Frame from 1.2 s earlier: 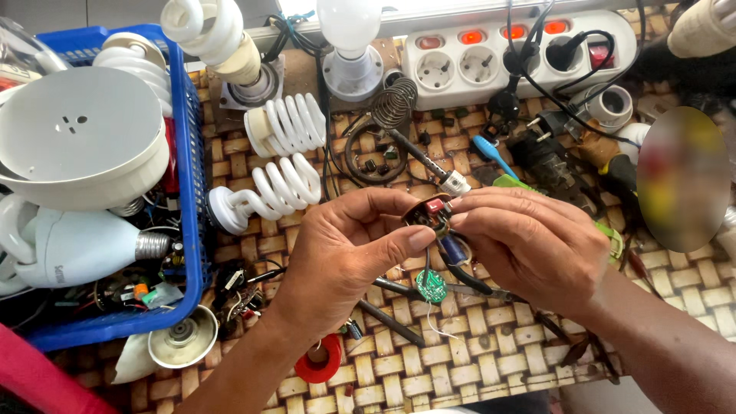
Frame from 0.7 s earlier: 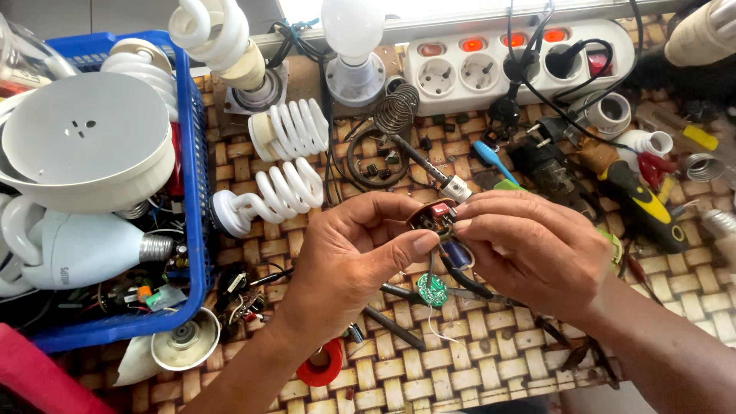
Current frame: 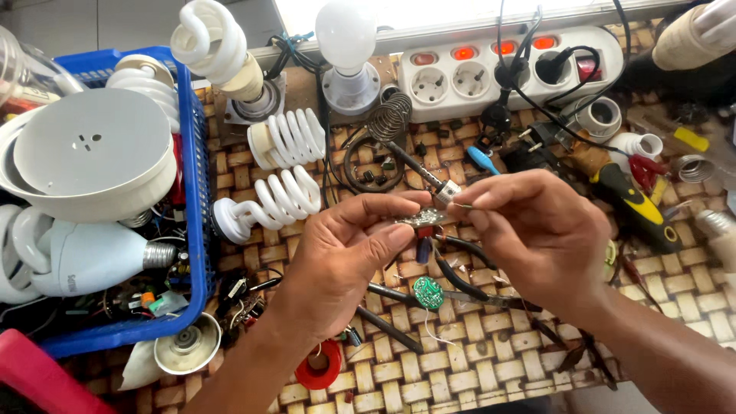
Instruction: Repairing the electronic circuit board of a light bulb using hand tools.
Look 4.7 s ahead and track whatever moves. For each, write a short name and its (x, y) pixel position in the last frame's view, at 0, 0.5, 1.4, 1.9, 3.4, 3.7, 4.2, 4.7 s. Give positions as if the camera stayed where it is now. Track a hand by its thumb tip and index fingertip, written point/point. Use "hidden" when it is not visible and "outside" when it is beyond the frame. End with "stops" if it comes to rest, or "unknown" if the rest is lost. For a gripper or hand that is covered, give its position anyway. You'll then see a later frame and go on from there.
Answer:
left hand: (407, 234)/(413, 211) (431, 265)/(426, 204) (423, 260)/(428, 198) (423, 263)/(426, 199) (436, 267)/(422, 203) (438, 265)/(424, 204) stops
right hand: (476, 216)/(486, 210) (472, 222)/(481, 219) (459, 233)/(460, 224) (454, 236)/(456, 230) (448, 239)/(454, 234) (453, 235)/(455, 227) (456, 232)/(456, 223) (457, 229)/(462, 225)

